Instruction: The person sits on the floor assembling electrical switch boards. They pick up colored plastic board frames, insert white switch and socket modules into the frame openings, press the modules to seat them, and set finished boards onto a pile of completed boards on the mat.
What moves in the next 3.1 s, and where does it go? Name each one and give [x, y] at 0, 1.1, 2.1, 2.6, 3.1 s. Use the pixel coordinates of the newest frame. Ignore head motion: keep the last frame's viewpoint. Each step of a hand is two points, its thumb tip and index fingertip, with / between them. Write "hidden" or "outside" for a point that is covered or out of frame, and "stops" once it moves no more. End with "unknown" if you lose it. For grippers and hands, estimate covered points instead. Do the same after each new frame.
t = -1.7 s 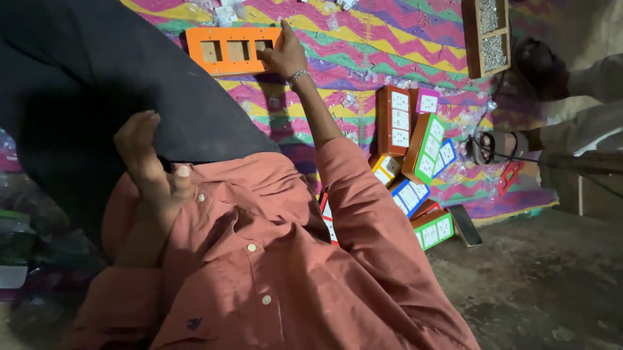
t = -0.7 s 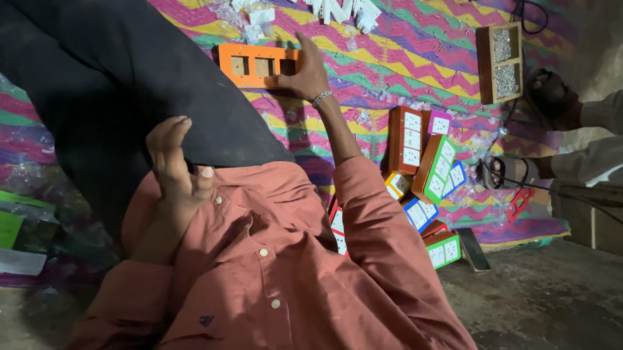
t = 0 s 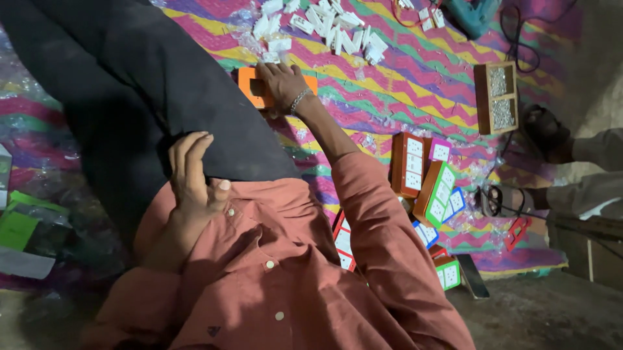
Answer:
orange three-slot faceplate: [276, 87] [277, 88] [282, 102] stops
right hand: [266, 118]/[256, 61] [259, 118]/[252, 63] [236, 167]/[241, 111] [335, 175]/[344, 160] [357, 192]/[361, 174]

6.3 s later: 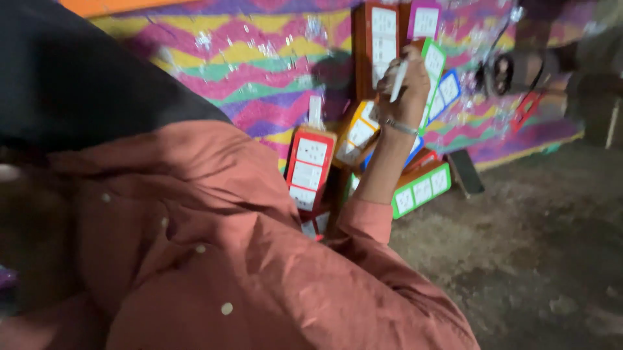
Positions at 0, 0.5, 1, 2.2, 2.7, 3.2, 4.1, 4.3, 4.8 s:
white socket module: [398, 81] [415, 93] [223, 88] [214, 89] [215, 90] [247, 77] [283, 67] [304, 58] [282, 48]
right hand: [415, 55]/[405, 48] [437, 84]/[411, 65] [212, 107]/[203, 71] [203, 101]/[196, 66] [201, 99]/[195, 67] [252, 49]/[230, 42] [317, 35]/[285, 22] [322, 28]/[289, 17] [302, 21]/[274, 24]

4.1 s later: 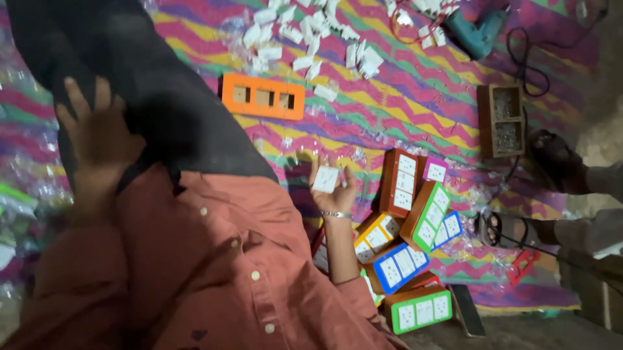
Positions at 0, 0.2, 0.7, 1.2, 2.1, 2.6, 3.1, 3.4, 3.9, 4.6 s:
white socket module: [326, 179] [343, 177] [330, 166] [336, 173] [334, 134] [179, 97] [175, 142] [75, 205] outside hidden
left hand: [138, 134]/[118, 106] [139, 131]/[118, 103] [146, 127]/[124, 96] [148, 124]/[128, 92] [124, 124]/[100, 99] [199, 97]/[167, 73] [192, 139]/[172, 119] [154, 183]/[137, 155] [26, 131]/[61, 93] outside
right hand: [356, 165]/[337, 151] [362, 162]/[341, 149] [349, 154]/[330, 150] [356, 158]/[334, 149] [352, 122]/[334, 118] [248, 75]/[229, 71] [336, 143]/[338, 140] [338, 155]/[353, 142] [347, 143]/[365, 134] [359, 107]/[383, 95]

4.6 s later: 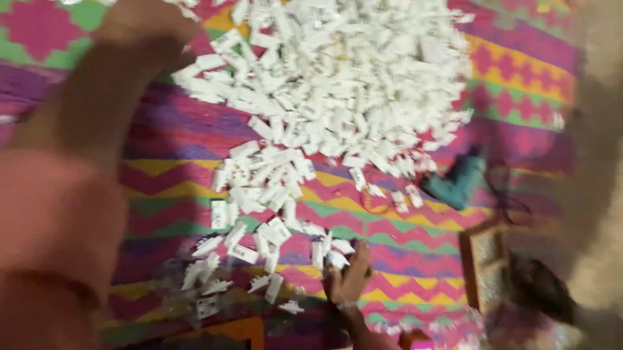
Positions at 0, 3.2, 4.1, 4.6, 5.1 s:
right hand: [334, 265]/[359, 243] [339, 262]/[361, 247] outside outside outside

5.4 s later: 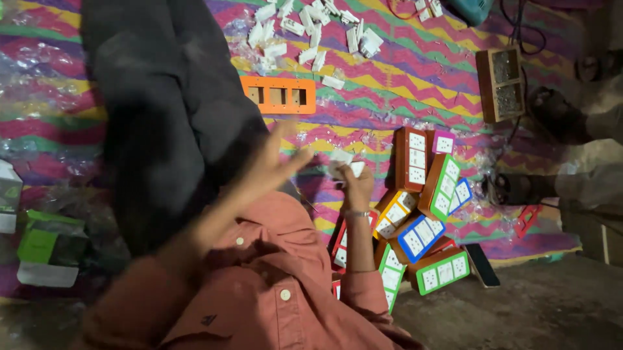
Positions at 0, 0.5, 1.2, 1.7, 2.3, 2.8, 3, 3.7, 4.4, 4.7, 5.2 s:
orange three-slot faceplate: [277, 95] [283, 100] [312, 128] [314, 124] [352, 146] [339, 133] [325, 127] [290, 166] [297, 165] [296, 163] [289, 165]
wooden switch board base box: [277, 96] [285, 101] [312, 130] stops
white socket module: [341, 159] [359, 174] [346, 168] [350, 169] [329, 151] [307, 146] [297, 145] [262, 172] [272, 170] [274, 168] [277, 168]
left hand: [306, 152]/[297, 120] [267, 106]/[279, 70] [294, 148]/[308, 99] [290, 131]/[294, 98] [315, 157]/[325, 124] [323, 171]/[306, 124] [316, 167]/[291, 125] [270, 191]/[263, 148] [275, 187]/[267, 148] [278, 184]/[267, 152] [272, 168]/[268, 154]
right hand: [340, 167]/[341, 165] [351, 168]/[355, 170] [334, 164]/[347, 158] [339, 167]/[347, 162] [314, 158]/[341, 142] [368, 166]/[394, 153] [362, 158]/[367, 143] [371, 171]/[375, 166] [382, 159]/[384, 160] [380, 151]/[383, 151] [286, 160]/[288, 153]

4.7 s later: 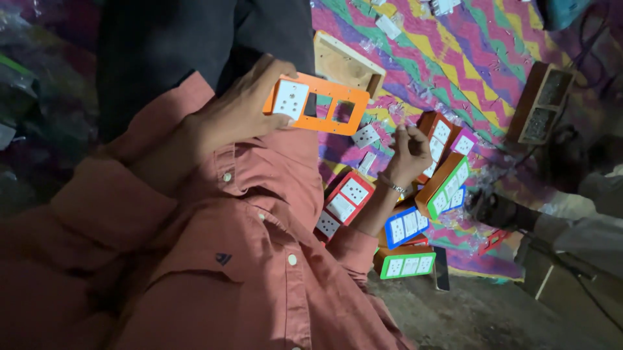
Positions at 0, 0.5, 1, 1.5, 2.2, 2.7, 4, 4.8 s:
orange three-slot faceplate: [317, 104] [310, 102] [308, 106] [310, 107] [315, 116] [287, 88] [255, 234] [260, 234]
white socket module: [290, 100] [294, 102] [294, 104] [295, 105] [295, 106] [255, 78] [270, 182] [272, 183]
left hand: [287, 120]/[290, 77] [288, 98]/[290, 80] [290, 101]/[296, 74] [291, 105]/[293, 88] [297, 103]/[291, 69] [252, 61]/[253, 52] [266, 182]/[275, 166] [274, 186]/[290, 170]
right hand: [401, 128]/[404, 128] [308, 95]/[313, 89] [300, 102]/[309, 99] [296, 103]/[308, 97] [310, 103]/[322, 91] [366, 127]/[369, 125] [279, 190]/[286, 182] [282, 192]/[289, 184]

